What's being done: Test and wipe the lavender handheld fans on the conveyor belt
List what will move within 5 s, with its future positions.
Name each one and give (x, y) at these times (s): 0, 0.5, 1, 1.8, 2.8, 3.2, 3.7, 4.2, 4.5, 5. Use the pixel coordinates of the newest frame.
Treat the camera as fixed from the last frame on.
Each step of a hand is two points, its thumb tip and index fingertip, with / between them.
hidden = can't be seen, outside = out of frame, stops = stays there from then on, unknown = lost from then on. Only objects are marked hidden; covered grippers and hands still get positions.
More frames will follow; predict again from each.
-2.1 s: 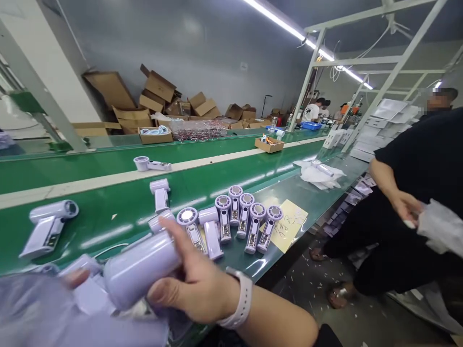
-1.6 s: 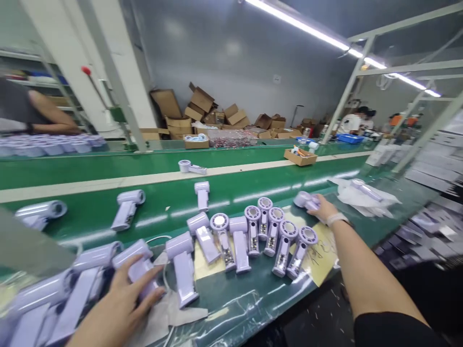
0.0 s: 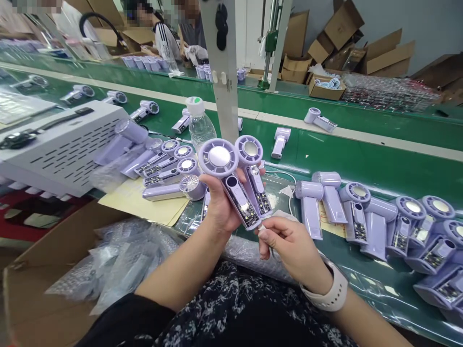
lavender handheld fan: (229, 182) (256, 183) (232, 180) (236, 181) (320, 194) (327, 202) (328, 204) (315, 192) (331, 201) (314, 208)
lavender handheld fan: (254, 173) (275, 176) (258, 172) (254, 173) (338, 201) (331, 210) (331, 214) (334, 214) (345, 216) (345, 221)
white charging cable: (261, 229) (269, 234) (268, 228) (271, 225) (301, 255) stops
left hand: (203, 164)/(242, 183) (222, 178)/(258, 191) (202, 171)/(243, 188) (225, 182)/(246, 174) (281, 223)/(279, 191) (294, 221)/(284, 199) (292, 218)/(283, 195) (286, 206)/(280, 188) (292, 211)/(288, 194) (282, 196)/(279, 194)
right hand: (258, 229)/(260, 239) (263, 229)/(268, 250) (265, 224)/(262, 241) (268, 208)/(264, 225) (319, 220)/(314, 202) (314, 223)/(308, 200) (315, 223)/(312, 204) (320, 218)/(314, 205) (327, 221)/(319, 211) (353, 213)/(320, 214)

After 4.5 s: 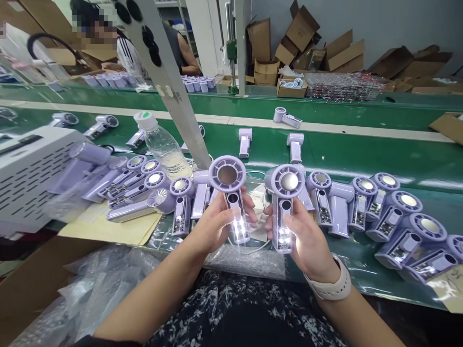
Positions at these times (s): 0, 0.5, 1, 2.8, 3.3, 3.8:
lavender handheld fan: (233, 197) (245, 204) (255, 205) hidden (218, 200) (246, 227)
lavender handheld fan: (286, 205) (288, 210) (291, 208) hidden hidden (364, 213)
left hand: (244, 209)/(246, 193) (239, 196)/(243, 194) (257, 212)/(258, 197) unknown
right hand: (281, 212)/(277, 204) (301, 201)/(276, 207) (300, 199)/(285, 199) unknown

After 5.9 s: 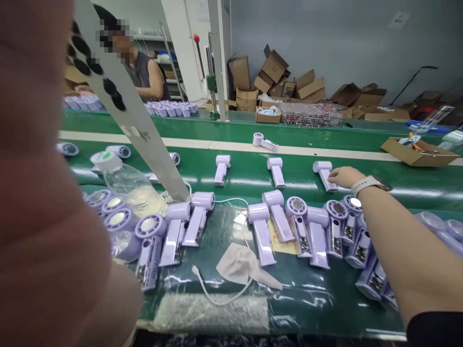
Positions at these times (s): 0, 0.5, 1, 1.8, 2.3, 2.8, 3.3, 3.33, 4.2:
lavender handheld fan: (324, 174) (301, 167) (265, 168) (151, 235) (172, 232) (178, 238) (175, 252) (175, 252) (215, 261)
lavender handheld fan: (276, 171) (276, 171) (276, 171) (176, 218) (195, 216) (200, 219) (197, 227) (197, 227) (236, 222)
white wiping cloth: (241, 265) (241, 265) (241, 265) (241, 265) (241, 265) (241, 265) (241, 265) (241, 265) (211, 298)
white charging cable: (217, 302) (217, 302) (217, 302) (187, 285) (206, 277) (208, 286) (215, 277) (215, 277) hidden

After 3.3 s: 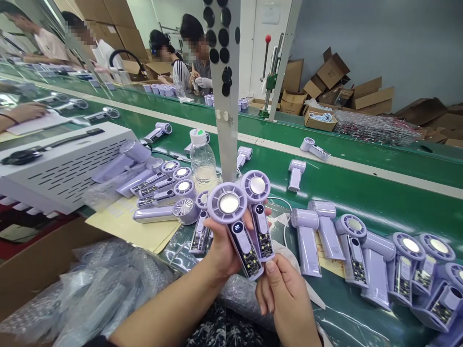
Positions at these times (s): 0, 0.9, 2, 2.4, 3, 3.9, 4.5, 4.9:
lavender handheld fan: (236, 228) (263, 249) (244, 250) (192, 226) (261, 227) (263, 230) (270, 234) (266, 235)
lavender handheld fan: (259, 212) (289, 219) (265, 236) (294, 235) (332, 251) (318, 256) (324, 254) (327, 252)
white wiping cloth: (291, 260) (273, 282) (286, 270) (287, 258) (288, 243) stops
white charging cable: (268, 264) hidden hidden (280, 302) stops
left hand: (205, 217)/(253, 230) (246, 217)/(277, 244) (225, 224)/(254, 253) (212, 236)/(222, 201) (289, 262)/(283, 230) (287, 246)/(283, 232) (299, 250)/(292, 238) (298, 262)/(293, 238)
right hand: (267, 252)/(263, 281) (279, 252)/(269, 256) (282, 239)/(276, 243) (278, 266)/(275, 242) (334, 269)/(328, 246) (328, 264)/(314, 253) (336, 259)/(321, 247) (341, 260)/(325, 246)

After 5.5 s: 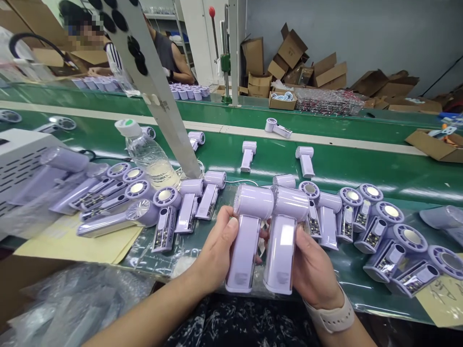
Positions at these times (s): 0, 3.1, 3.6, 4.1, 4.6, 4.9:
lavender handheld fan: (284, 237) (400, 189) hidden hidden hidden hidden
lavender handheld fan: (305, 160) (305, 160) (305, 160) (289, 128) (208, 194) (174, 197)
lavender handheld fan: (247, 155) (247, 155) (247, 155) (274, 136) (188, 209) (159, 210)
white charging cable: (233, 274) (233, 274) (233, 274) (233, 274) (233, 274) (205, 254)
right hand: (297, 223)/(275, 222) (390, 209)/(400, 175) (426, 191)/(430, 185) (279, 160)/(283, 157) (197, 249)/(210, 214) (209, 251)/(210, 257)

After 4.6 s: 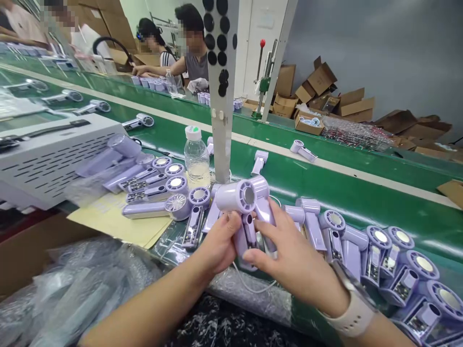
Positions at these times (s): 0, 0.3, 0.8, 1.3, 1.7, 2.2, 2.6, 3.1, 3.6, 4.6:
lavender handheld fan: (262, 204) (225, 201) (260, 206) (263, 208) (259, 212) (245, 202) (312, 221) (328, 241) (333, 249) (342, 251)
lavender handheld fan: (240, 214) (205, 210) (245, 215) (246, 218) (238, 231) (235, 212) (252, 203) (288, 228) (298, 234) (306, 238)
white charging cable: (253, 289) (228, 258) (253, 267) (260, 263) (263, 262) (256, 240) (276, 287) stops
left hand: (241, 210)/(253, 212) (190, 202)/(217, 204) (215, 207)/(248, 215) (205, 207)/(243, 221) (196, 252)/(244, 241) (207, 208)/(235, 213) (232, 205)/(242, 201) (274, 252)/(270, 234) (280, 247)/(277, 229) (280, 243)/(279, 232)
right hand: (241, 252)/(246, 222) (232, 256)/(234, 263) (257, 253)/(250, 275) (263, 254)/(258, 279) (262, 254)/(261, 282) (268, 242)/(257, 254) (288, 230)/(287, 221) (302, 251)/(299, 229) (306, 257)/(301, 236) (312, 252)/(303, 241)

